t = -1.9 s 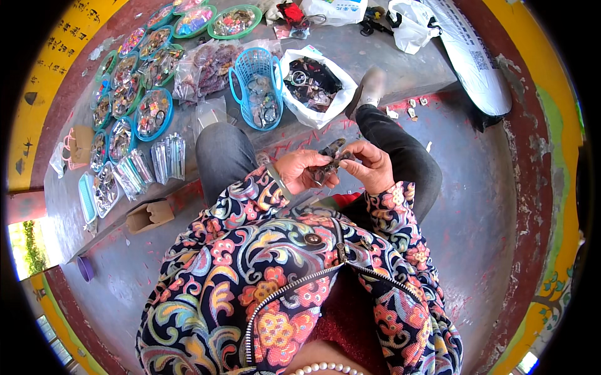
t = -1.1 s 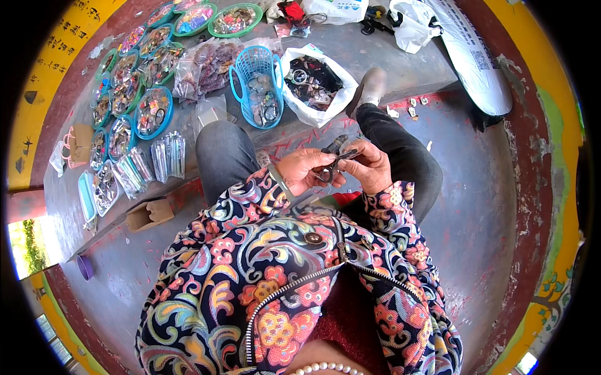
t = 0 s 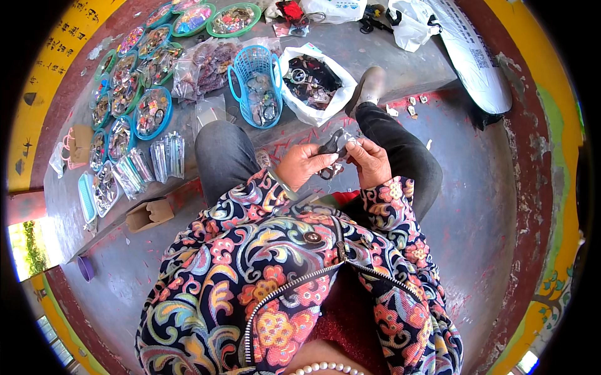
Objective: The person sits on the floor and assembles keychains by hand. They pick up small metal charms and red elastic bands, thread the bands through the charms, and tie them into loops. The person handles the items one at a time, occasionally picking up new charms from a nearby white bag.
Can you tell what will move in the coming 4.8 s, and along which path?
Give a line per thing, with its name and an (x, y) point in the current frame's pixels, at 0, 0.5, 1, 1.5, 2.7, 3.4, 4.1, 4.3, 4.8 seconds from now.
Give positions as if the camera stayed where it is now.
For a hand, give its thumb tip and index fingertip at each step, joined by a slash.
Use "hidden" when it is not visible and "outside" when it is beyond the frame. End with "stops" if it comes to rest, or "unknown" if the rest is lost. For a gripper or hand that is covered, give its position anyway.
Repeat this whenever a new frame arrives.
dark hair tie with charm in clear wrapper: (333, 153) (330, 152) (331, 163) (344, 148) (334, 157) (326, 148) (326, 148) (326, 147) (317, 153)
left hand: (332, 157)/(338, 159) (329, 157)/(336, 157) (333, 165)/(336, 170) (322, 146)/(325, 140) (326, 150)/(335, 153) (315, 134)/(324, 138) stops
right hand: (351, 145)/(347, 151) (349, 145)/(346, 147) (344, 148)/(339, 145) (360, 142)/(360, 136) (347, 149)/(342, 147) (344, 146)/(338, 148) (335, 157)/(334, 156) (335, 156)/(334, 156) (328, 163)/(328, 165)

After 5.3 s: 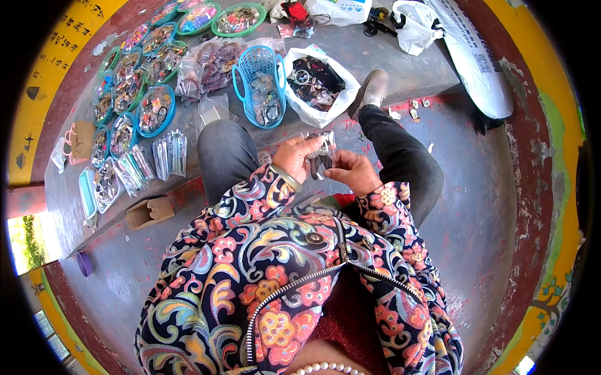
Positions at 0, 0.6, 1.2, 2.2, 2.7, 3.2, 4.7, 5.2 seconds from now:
dark hair tie with charm in clear wrapper: (320, 155) (328, 150) (327, 152) (308, 124) (266, 110) (266, 110) hidden hidden
left hand: (317, 137)/(326, 139) (324, 135)/(332, 136) (325, 139)/(334, 140) (302, 135)/(307, 134) (255, 105)/(257, 108) (247, 129)/(257, 131) (223, 195)/(203, 171) (238, 258)/(231, 252)
right hand: (327, 173)/(328, 165) (325, 169)/(323, 163) (321, 173)/(320, 169) (338, 156)/(333, 154) (336, 161)/(330, 162) (335, 168)/(330, 169) (316, 158)/(312, 152) (351, 122)/(350, 114)

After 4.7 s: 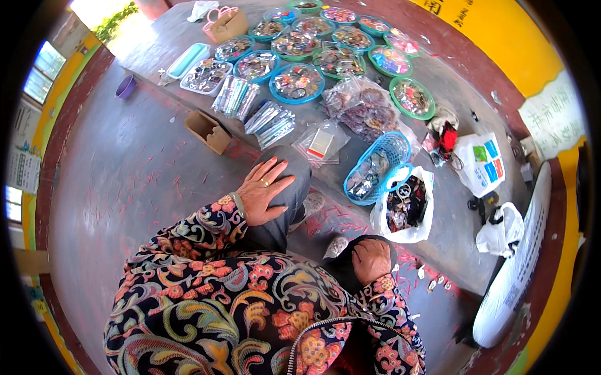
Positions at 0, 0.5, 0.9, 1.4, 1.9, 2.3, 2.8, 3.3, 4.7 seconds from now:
left hand: (281, 207)/(290, 178) (226, 236)/(227, 226) (232, 235)/(233, 227) (234, 233)/(233, 226) (229, 236)/(228, 229) (226, 229)/(227, 221) (210, 166)/(212, 161) (198, 55)/(209, 54) (267, 118)/(276, 123)
right hand: (356, 254)/(358, 248) (398, 255)/(403, 249) (376, 270)/(376, 268) (382, 258)/(383, 259) (381, 272)/(382, 272) (373, 304)/(374, 304) (369, 314)/(369, 314) (370, 306)/(371, 307) (326, 150)/(339, 150)

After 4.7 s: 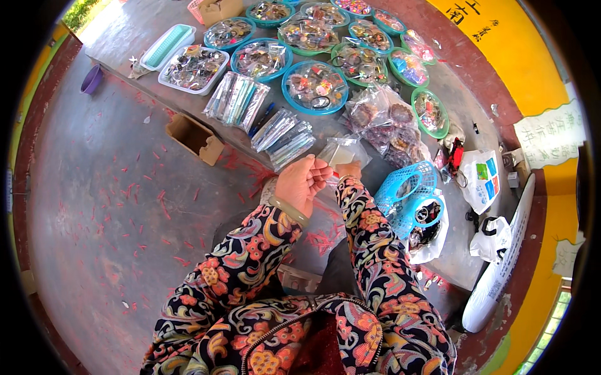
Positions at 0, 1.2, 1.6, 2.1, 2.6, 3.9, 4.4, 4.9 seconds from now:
stack of clear bags with white card and red stripe: (340, 159) (355, 290) (337, 301) (335, 293) (337, 297) (338, 294) (339, 294) (341, 288)
small clear bag with red strip: hidden hidden hidden hidden hidden hidden (363, 282) (383, 286)
left hand: (309, 156)/(320, 164) (367, 275)/(372, 264) (349, 283)/(353, 275) (344, 274)/(349, 267) (344, 292)/(354, 281) (344, 298)/(358, 278) (342, 298)/(357, 279) (341, 293)/(356, 271)
right hand: (340, 165)/(353, 165) (381, 270)/(390, 258) (365, 284)/(368, 282) (356, 283)/(361, 276) (359, 279)/(360, 275) (361, 279)/(361, 274) (370, 274)/(367, 271) (409, 271)/(401, 268)

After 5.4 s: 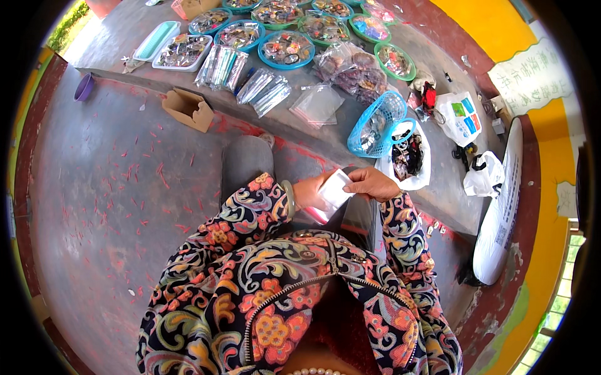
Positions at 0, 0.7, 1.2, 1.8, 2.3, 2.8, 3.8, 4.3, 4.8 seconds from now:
stack of clear bags with white card and red stripe: (329, 196) (327, 111) stops
small clear bag with red strip: (357, 220) (321, 170) (325, 172) (327, 180) (330, 186) (328, 186) (320, 184) (324, 187) (330, 187)
left hand: (329, 208)/(342, 178) (319, 175)/(322, 169) (320, 161)/(323, 164) (324, 166)/(327, 169) (327, 176)/(331, 175) (327, 174)/(333, 175) (321, 184)/(321, 182) (328, 183)/(326, 187) (332, 184)/(330, 180)
right hand: (346, 188)/(344, 188) (334, 126)/(331, 133) (358, 148)/(342, 152) (342, 181)/(339, 179) (344, 187)/(343, 186) (339, 190)/(341, 190) (328, 194)/(327, 187) (326, 198)/(328, 194) (332, 193)/(336, 194)

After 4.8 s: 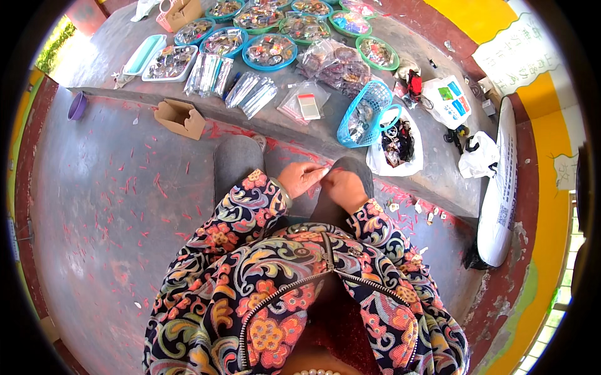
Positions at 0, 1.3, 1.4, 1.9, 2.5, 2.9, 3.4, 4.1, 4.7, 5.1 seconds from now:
small clear bag with red strip: (321, 176) (325, 170) (325, 171) (322, 176) (318, 172) (315, 174) (311, 170) (311, 175) (317, 175) (317, 176)
left hand: (322, 172)/(321, 170) (317, 166)/(325, 161) (317, 165)/(326, 161) (321, 170)/(326, 165) (310, 159)/(316, 160) (316, 167)/(321, 163) (306, 163)/(309, 164) (307, 168)/(309, 169) (311, 172)/(313, 174) (312, 173)/(314, 175)
right hand: (324, 182)/(328, 184) (341, 165)/(328, 170) (341, 166)/(327, 170) (340, 169)/(327, 175) (339, 172)/(332, 166) (328, 176)/(324, 172) (325, 180)/(318, 169) (393, 158)/(392, 155) (402, 154)/(405, 151) (401, 158)/(405, 156)

